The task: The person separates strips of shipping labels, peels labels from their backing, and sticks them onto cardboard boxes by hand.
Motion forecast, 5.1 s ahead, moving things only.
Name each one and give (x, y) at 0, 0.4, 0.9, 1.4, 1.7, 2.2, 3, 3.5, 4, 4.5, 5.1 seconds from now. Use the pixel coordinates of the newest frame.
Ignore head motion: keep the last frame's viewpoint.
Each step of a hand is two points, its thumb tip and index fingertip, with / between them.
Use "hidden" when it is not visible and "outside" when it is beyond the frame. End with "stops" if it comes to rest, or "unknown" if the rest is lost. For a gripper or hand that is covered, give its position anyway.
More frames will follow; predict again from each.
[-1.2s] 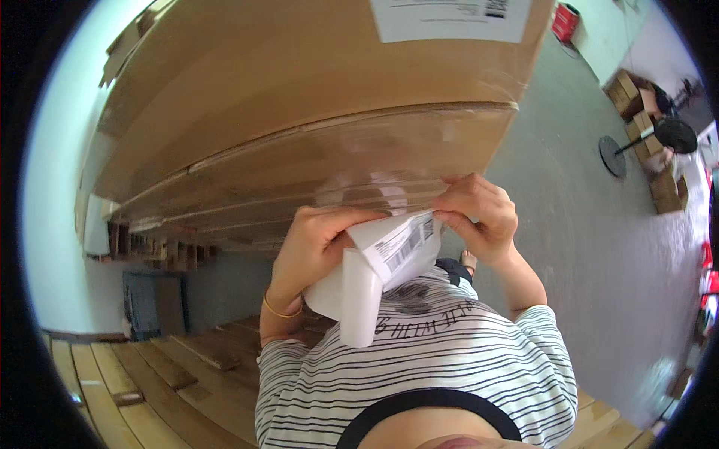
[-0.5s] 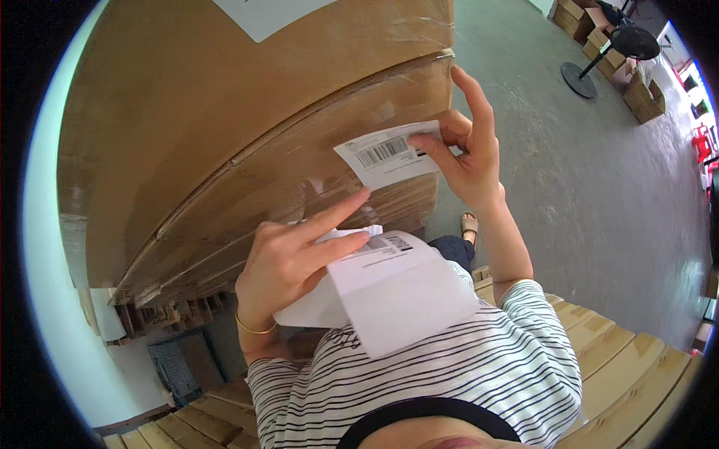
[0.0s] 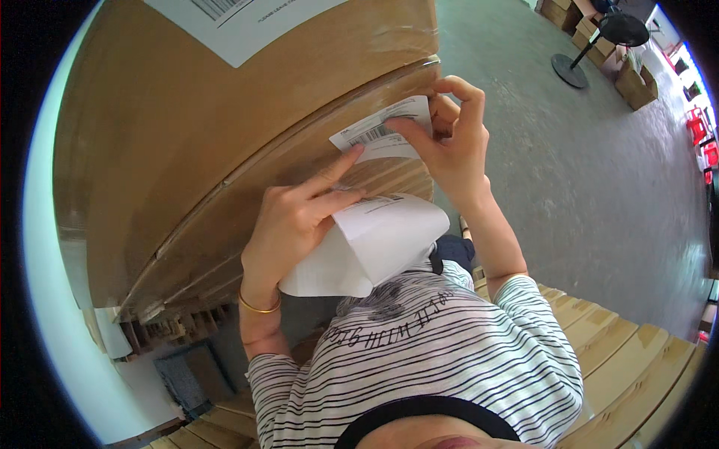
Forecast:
strip of shipping labels on backing paper: (365, 245) (363, 276) (371, 280) (449, 247) (473, 220) (465, 200) (504, 132) (498, 152) (498, 175) (504, 182) (471, 195)
white barcode shipping label: hidden hidden hidden (466, 200) (486, 165) (546, 89) (407, 66) (398, 69) stops
white barcode shipping label: hidden hidden hidden hidden hidden hidden hidden hidden hidden (499, 157) (471, 162)
left hand: (334, 211)/(355, 196) (336, 244)/(357, 227) (356, 250)/(377, 221) (409, 199)/(429, 172) (424, 187)/(437, 165) (421, 211)/(422, 186) (464, 136)/(461, 113) (457, 157)/(456, 132) (464, 182)/(460, 158) (462, 162)/(462, 141) (424, 161)/(437, 139)
right hand: (394, 121)/(436, 84) (415, 149)/(426, 132) (432, 240)/(429, 209) (480, 185)/(459, 152) (487, 144)/(473, 115) (532, 49)/(522, 43) (391, 67)/(370, 37) (379, 73)/(376, 54) (502, 69)/(472, 87) (524, 110)/(477, 107) (485, 140)/(469, 114)

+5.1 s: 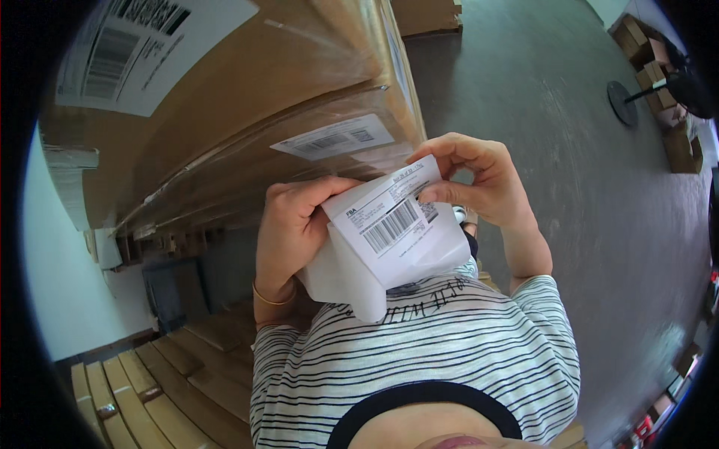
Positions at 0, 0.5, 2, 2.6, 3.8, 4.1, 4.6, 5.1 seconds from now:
strip of shipping labels on backing paper: (371, 258) (382, 260) (384, 247) (386, 246) (498, 230) (492, 241) (428, 252) (431, 255)
white barcode shipping label: (391, 219) (399, 224) (432, 150) (430, 146) hidden hidden hidden hidden
white barcode shipping label: hidden hidden hidden hidden (515, 202) (502, 210) (496, 98) (425, 121)
left hand: (341, 201)/(360, 181) (360, 193)/(375, 179) (345, 218)/(374, 212) (349, 219)/(370, 210) (471, 198)/(493, 169) (445, 210)/(463, 179) (330, 311)/(321, 292) (347, 313)/(335, 298)
right hand: (420, 197)/(413, 159) (438, 190)/(435, 166) (433, 143)/(472, 139) (480, 157)/(457, 156) (531, 181)/(511, 150) (512, 183)/(501, 161) (490, 83)/(472, 56) (419, 110)/(412, 90)

